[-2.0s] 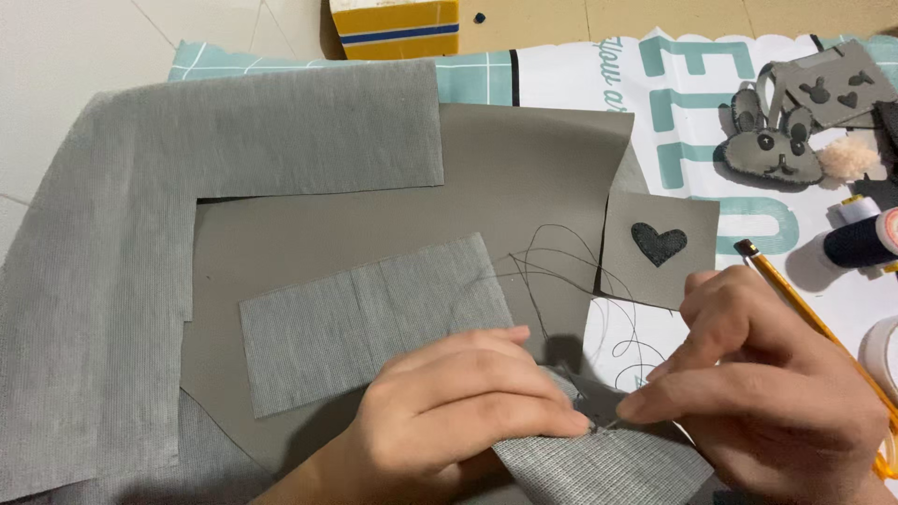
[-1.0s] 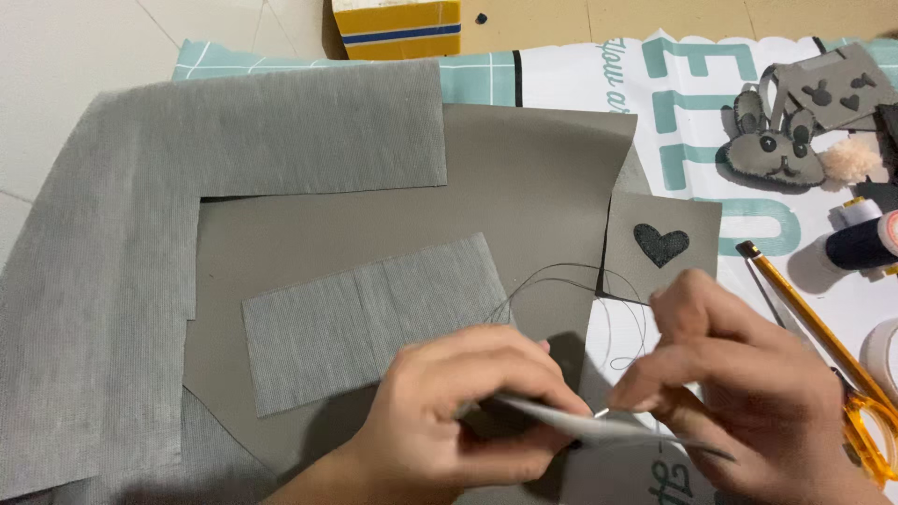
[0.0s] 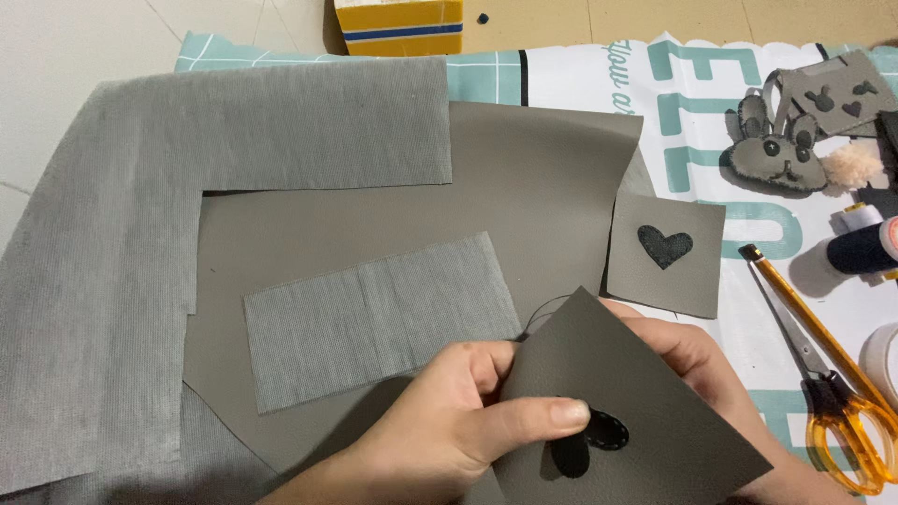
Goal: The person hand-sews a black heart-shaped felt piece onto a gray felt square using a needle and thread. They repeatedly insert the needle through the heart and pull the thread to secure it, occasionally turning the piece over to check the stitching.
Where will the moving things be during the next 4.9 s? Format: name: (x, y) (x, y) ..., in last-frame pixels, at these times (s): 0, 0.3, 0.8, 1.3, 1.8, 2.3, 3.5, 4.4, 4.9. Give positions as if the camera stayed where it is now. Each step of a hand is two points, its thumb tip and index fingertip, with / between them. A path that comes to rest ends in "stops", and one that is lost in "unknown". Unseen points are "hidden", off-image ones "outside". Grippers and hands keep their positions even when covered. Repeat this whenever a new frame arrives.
gray felt square with partly stitched black heart: (606, 426) (601, 419) (577, 380) (578, 367) (569, 341) (535, 277) (529, 302) (527, 304) (523, 294)
sewing needle with black thread: hidden hidden hidden hidden hidden (564, 264) (816, 215) (640, 230) hidden
left hand: (571, 411)/(571, 420) (571, 404)/(573, 412) (553, 371)/(554, 362) (559, 355)/(558, 349) (554, 330)/(547, 329) (526, 271)/(525, 269) (521, 295)/(520, 299) (521, 294)/(517, 301) (516, 290)/(503, 307)
right hand: (610, 396)/(572, 352) (611, 384)/(581, 353) (602, 376)/(589, 346) (603, 372)/(595, 337) (583, 338)/(584, 326) (587, 279)/(585, 253) outside (656, 225)/(653, 222) outside/(896, 175)

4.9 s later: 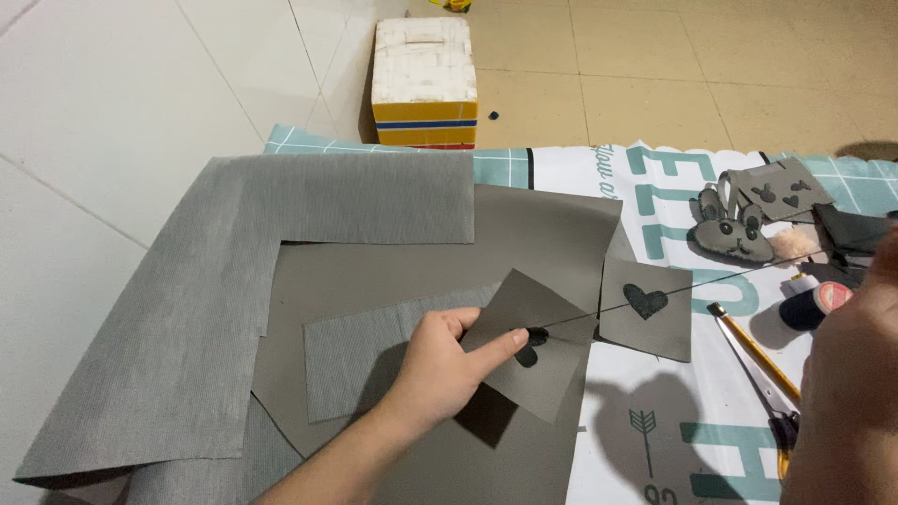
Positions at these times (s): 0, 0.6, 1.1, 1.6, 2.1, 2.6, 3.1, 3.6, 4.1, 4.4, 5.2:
gray felt square with partly stitched black heart: (529, 344) (532, 341) (543, 350) (546, 355) (545, 358) (558, 363) (545, 345) (508, 308) (499, 312) (538, 368) (547, 391)
sewing needle with black thread: hidden hidden (560, 362) (562, 361) (563, 361) (544, 339) (527, 317) (511, 297) (574, 309) (623, 319) hidden
left hand: (523, 339)/(511, 355) (528, 345)/(516, 357) (527, 349)/(519, 369) (530, 359)/(523, 380) (529, 361)/(527, 373) (518, 391)/(541, 346) (495, 359)/(520, 328) (495, 330)/(500, 300) (450, 292)/(467, 295) (512, 386)/(528, 389) (514, 393)/(538, 390)
right hand: (835, 249)/(835, 254) (803, 248)/(816, 224) (594, 394)/(598, 384) (593, 396)/(598, 377) (592, 396)/(598, 378) (578, 400)/(585, 373) (573, 385)/(558, 350) (559, 364)/(546, 352) (614, 308)/(583, 304) (646, 329)/(639, 324) (599, 405)/(578, 369)

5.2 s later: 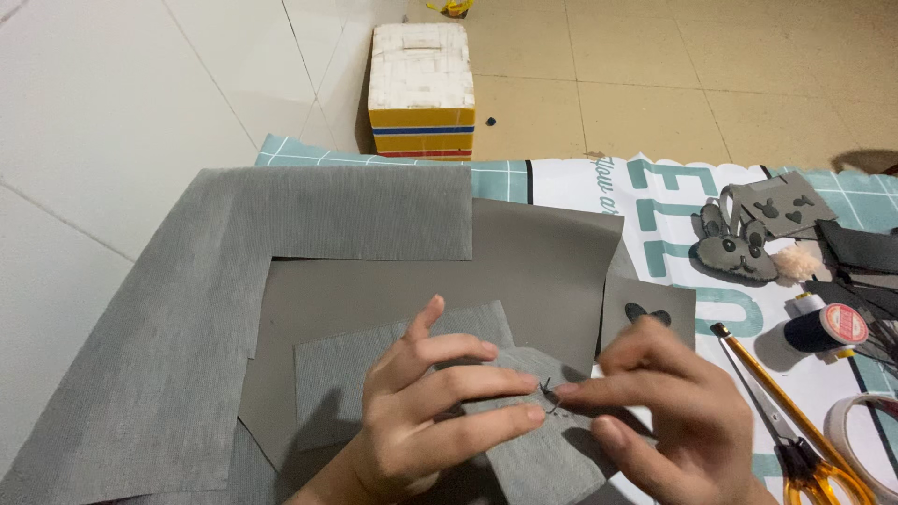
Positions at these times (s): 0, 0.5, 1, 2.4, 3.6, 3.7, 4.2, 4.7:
gray felt square with partly stitched black heart: (547, 418) (556, 402) (566, 417) (565, 414) (583, 439) (586, 441) (589, 451) (547, 381)
left hand: (513, 421)/(538, 416) (522, 399)/(530, 387) (550, 426)/(558, 411) (541, 398)/(534, 392) (542, 431)/(527, 426) (544, 432)/(526, 428) (550, 446)/(532, 433) (532, 374)/(526, 373)
right hand: (601, 431)/(579, 393) (576, 355)/(575, 360) (581, 380)/(585, 378) (583, 398)/(578, 375) (638, 293)/(645, 290) (640, 291)/(649, 288) (653, 287)/(661, 285) (651, 312)/(622, 300)

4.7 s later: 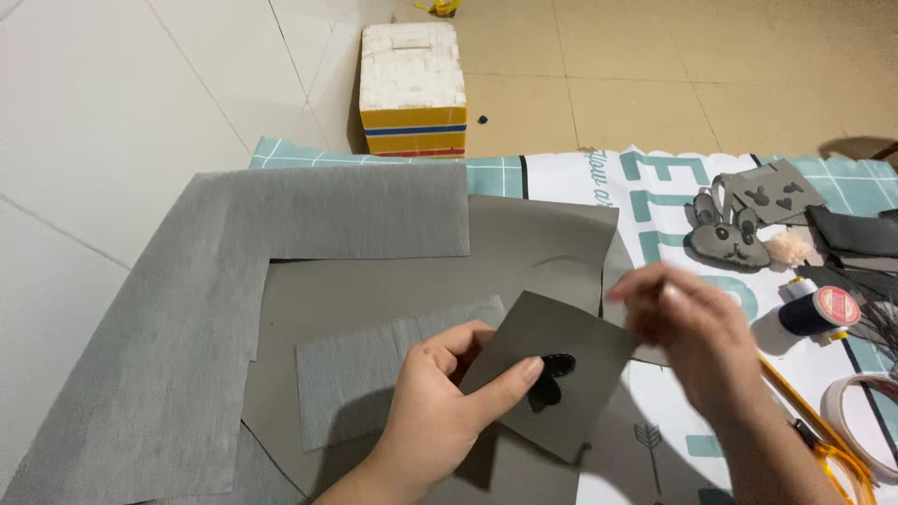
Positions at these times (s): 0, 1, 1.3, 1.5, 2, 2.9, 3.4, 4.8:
gray felt square with partly stitched black heart: (549, 373) (517, 357) (495, 333) (457, 305) (521, 354) (542, 364) (570, 426) (568, 425)
sewing needle with black thread: hidden hidden hidden hidden (622, 283) (603, 366) (588, 431) (583, 426)
left hand: (534, 367)/(528, 367) (516, 346)/(515, 338) (491, 321)/(492, 317) (442, 300)/(452, 289) (506, 343)/(507, 336) (534, 376)/(531, 367) (534, 430)/(547, 410) (540, 445)/(551, 424)
right hand: (648, 302)/(620, 292) (625, 285)/(573, 320) (655, 279)/(630, 315) (644, 314)/(623, 305) (641, 291)/(628, 284) (626, 345)/(620, 335) (615, 415)/(616, 401) (617, 425)/(607, 407)

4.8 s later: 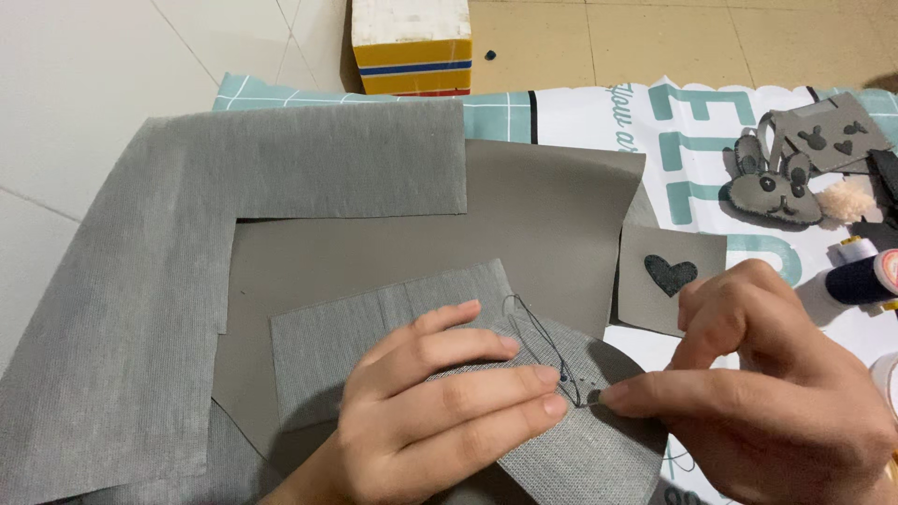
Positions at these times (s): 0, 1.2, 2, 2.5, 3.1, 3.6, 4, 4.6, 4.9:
gray felt square with partly stitched black heart: (575, 412) (566, 384) (565, 392) (570, 386) (591, 405) (542, 331) (543, 343) (582, 418) (579, 425)
sewing needle with black thread: (591, 404) (580, 375) (585, 388) hidden hidden (619, 302) (596, 309) (620, 404) (590, 417)
left hand: (541, 435)/(555, 410) (534, 396)/(549, 379) (532, 437)/(553, 395) (543, 410)/(549, 369) (550, 392)/(565, 373) (525, 330)/(527, 323) (530, 342)/(534, 336) (535, 415)/(545, 393) (543, 427)/(552, 403)
right hand: (629, 402)/(619, 386) (613, 387)/(611, 361) (611, 398)/(615, 369) (623, 387)/(618, 369) (624, 393)/(610, 380) (647, 315)/(628, 279) (617, 332)/(610, 288) (646, 392)/(654, 387) (618, 430)/(622, 402)

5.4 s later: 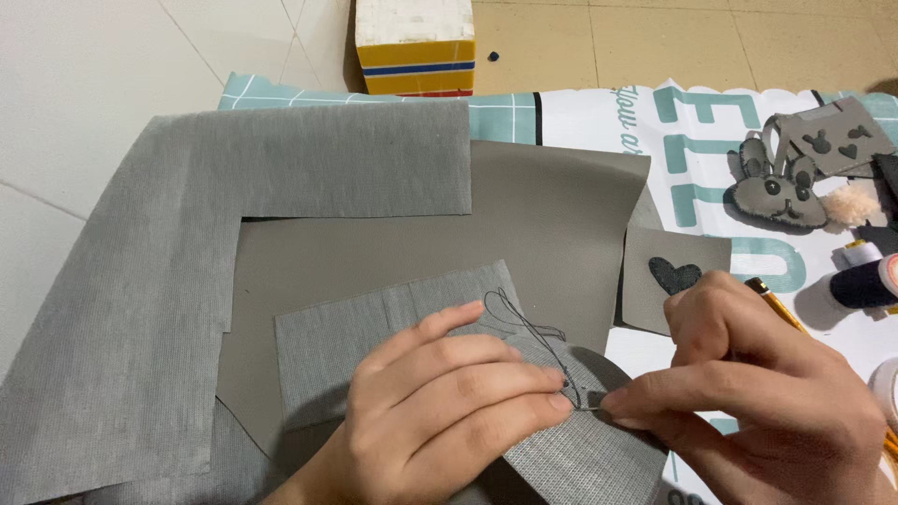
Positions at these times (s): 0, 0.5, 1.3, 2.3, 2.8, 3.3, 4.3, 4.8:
gray felt square with partly stitched black heart: (579, 425) (578, 424) (593, 418) (607, 427) (588, 388) (578, 373) (500, 259) (543, 324)
sewing needle with black thread: (589, 408) (587, 404) hidden hidden hidden hidden hidden (530, 314)
left hand: (556, 413)/(562, 402) (540, 418)/(553, 394) (557, 400)/(572, 375) (566, 408)/(584, 406) (554, 370)/(559, 365) (556, 357)/(552, 348) (476, 251)/(477, 244) (524, 310)/(523, 308)
right hand: (615, 427)/(620, 395) (616, 424)/(617, 397) (629, 385)/(616, 381) (628, 402)/(639, 399) (604, 371)/(590, 344) (592, 367)/(590, 343) (637, 222)/(619, 199) (545, 330)/(539, 312)

